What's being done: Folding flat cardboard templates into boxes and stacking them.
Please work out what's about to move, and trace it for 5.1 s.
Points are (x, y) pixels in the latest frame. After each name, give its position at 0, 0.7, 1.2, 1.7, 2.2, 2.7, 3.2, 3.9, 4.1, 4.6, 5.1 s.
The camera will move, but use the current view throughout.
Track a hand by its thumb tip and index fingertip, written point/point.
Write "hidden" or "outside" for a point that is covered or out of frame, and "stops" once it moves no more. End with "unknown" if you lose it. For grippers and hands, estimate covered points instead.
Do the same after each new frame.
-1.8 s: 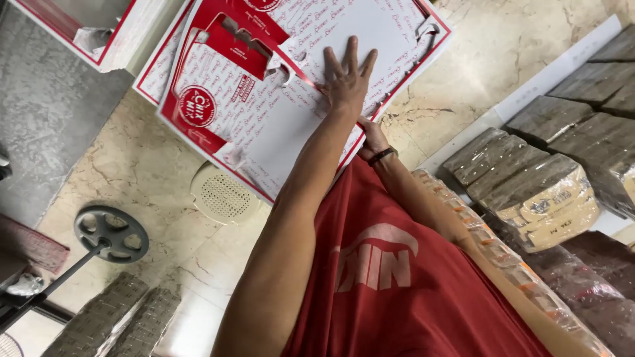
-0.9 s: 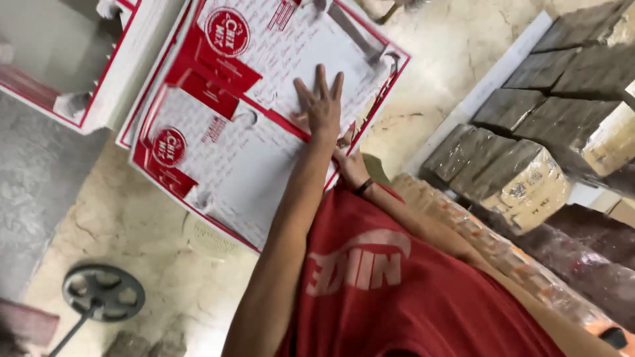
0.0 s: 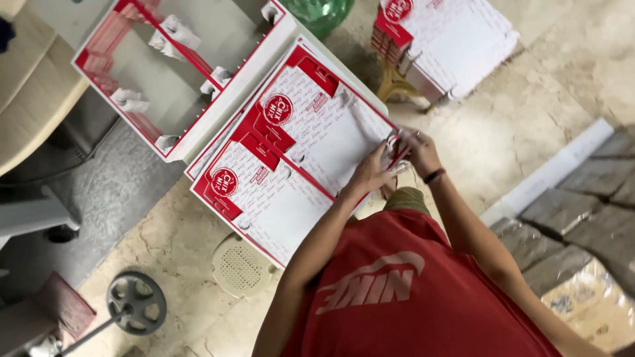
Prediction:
red and white flat box template: (322, 124) (322, 124) (318, 134) (363, 119) (477, 6) (447, 20) stops
red and white cardboard border frame: (288, 162) (286, 168) (292, 167) (291, 168) (292, 145) (303, 123) (309, 116) (289, 151) (292, 161) (293, 163) (304, 173)
left hand: (402, 172)/(387, 139) (279, 184)/(283, 179) (278, 209)/(280, 202) (275, 206)/(279, 197) (320, 135)/(319, 132) (349, 127)/(344, 123) (358, 117)/(351, 113) (365, 141)/(350, 133) (304, 244)/(262, 250) (277, 270)/(267, 268) (321, 203)/(280, 198)
right hand: (400, 133)/(398, 130) (406, 143)/(405, 146) (378, 143)/(383, 147) (428, 128)/(435, 134) (551, 29)/(568, 28) (508, 33)/(509, 37) (506, 29)/(513, 38) (431, 101)/(431, 91) (396, 140)/(405, 134) (404, 138)/(415, 135) (345, 198)/(343, 204)

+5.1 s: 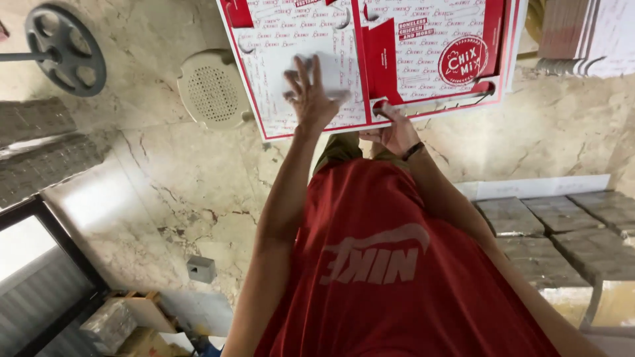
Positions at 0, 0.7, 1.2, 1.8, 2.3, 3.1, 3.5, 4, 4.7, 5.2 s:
red and white flat box template: (296, 45) (292, 34) (288, 34) (289, 38) (290, 24) (302, 49) (307, 58) (310, 49) (295, 20) (296, 20)
red and white cardboard border frame: (359, 42) (358, 37) (350, 34) (350, 36) (350, 30) (360, 82) (360, 96) (363, 79) (357, 9) (356, 11)
left hand: (353, 93)/(312, 53) (334, 108)/(326, 52) (325, 101)/(324, 52) (297, 120)/(323, 91) (276, 111)/(313, 102) (266, 104)/(309, 87) (272, 99)/(311, 89) (250, 78)/(236, 43) (243, 69)/(238, 23) (233, 70)/(231, 9)
right hand: (383, 106)/(374, 111) (357, 114)/(357, 126) (355, 120)/(346, 115) (348, 121)/(345, 126) (295, 123)/(293, 128) (265, 130)/(265, 143) (259, 138)/(254, 149) (333, 143)/(329, 143) (505, 74)/(529, 83) (481, 51)/(533, 5)

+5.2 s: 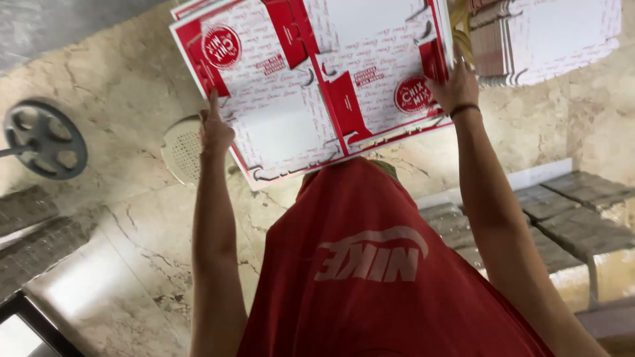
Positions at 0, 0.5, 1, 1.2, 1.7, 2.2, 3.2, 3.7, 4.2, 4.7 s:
red and white cardboard border frame: (317, 69) (343, 77) (335, 51) (330, 46) (340, 35) (343, 50) outside outside outside outside
left hand: (220, 135)/(211, 86) (221, 127)/(222, 95) (218, 120)/(218, 90) (209, 120)/(201, 81) (202, 133)/(205, 94) (207, 119)/(211, 79) outside outside outside outside
right hand: (428, 81)/(458, 41) (447, 37)/(450, 29) (458, 24)/outside (467, 9)/outside (497, 12)/outside (516, 5)/outside outside outside outside outside

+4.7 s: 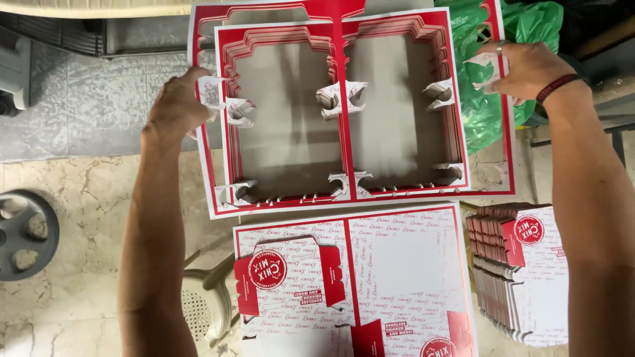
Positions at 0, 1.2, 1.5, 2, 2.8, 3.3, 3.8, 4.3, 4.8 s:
red and white flat box template: (295, 312) (295, 312) (295, 312) (295, 312) (295, 312) (293, 301) (295, 330) (294, 345) (278, 352)
red and white cardboard border frame: (343, 99) (346, 99) (347, 79) (342, 100) (343, 118) stops
left hand: (201, 120)/(208, 74) (226, 117)/(236, 85) (197, 99)/(204, 55) (237, 124)/(243, 97) (220, 206)/(174, 178) outside outside (265, 317)/(249, 294) (214, 297)/(220, 283)
right hand: (488, 89)/(482, 51) (459, 93)/(453, 65) (489, 79)/(484, 40) (442, 106)/(447, 76) (434, 189)/(461, 167) outside/(372, 351) outside outside outside

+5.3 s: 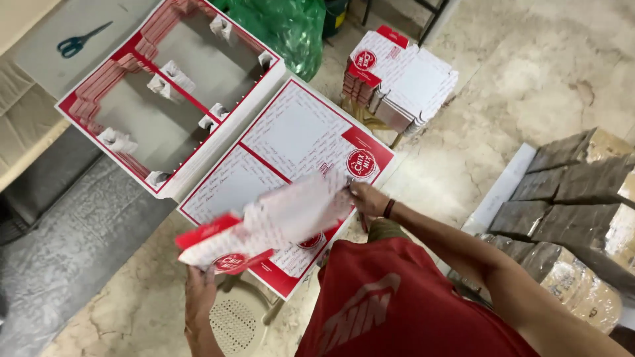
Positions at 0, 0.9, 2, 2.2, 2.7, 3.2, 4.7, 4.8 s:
red and white flat box template: (273, 223) (416, 49) (400, 72) stops
red and white printed cardboard sheet: (286, 180) (286, 180) (286, 180) (286, 180) (285, 188) (284, 189) (298, 195) (298, 196)
left hand: (211, 267)/(203, 261) (358, 21)/(358, 10) (352, 84)/(343, 65) (314, 195)/(294, 186) (267, 265)/(258, 278) (266, 265)/(251, 278) (367, 173)/(332, 156) (376, 171)/(345, 145)
right hand: (347, 195)/(344, 192) (473, 78)/(476, 75) (426, 101)/(424, 103) (384, 144)/(386, 142) (379, 158)/(387, 150) (370, 147)/(383, 138) (386, 177)/(405, 179) (388, 173)/(407, 181)

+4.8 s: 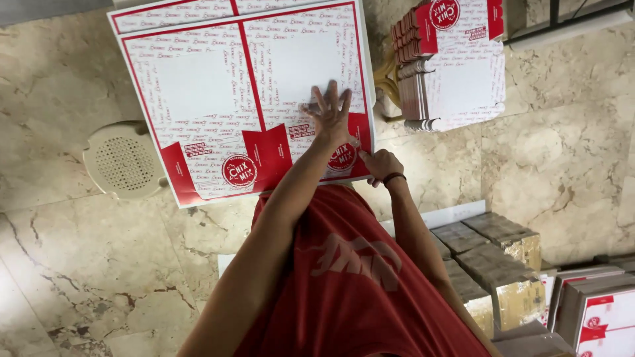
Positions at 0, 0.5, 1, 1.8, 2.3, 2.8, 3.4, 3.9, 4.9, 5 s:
red and white printed cardboard sheet: (258, 107) (257, 107) (256, 104) (250, 101) (253, 101) (258, 109) (258, 107) (263, 115) (255, 102) (253, 94)
left hand: (351, 141)/(346, 92) (346, 108)/(343, 73) (326, 94)/(346, 51) (336, 96)/(342, 62) (278, 134)/(304, 106) (285, 134)/(309, 99) (266, 159)/(265, 118) (239, 161)/(259, 127) (250, 130)/(292, 120) (249, 131)/(292, 120)
right hand: (358, 154)/(367, 173) (368, 110)/(361, 124) (368, 93)/(362, 110) (362, 114)/(359, 129) (296, 166)/(284, 166) (296, 172)/(294, 162) (274, 180)/(272, 179) (251, 186)/(253, 188) (266, 164)/(269, 155) (266, 160)/(267, 153)

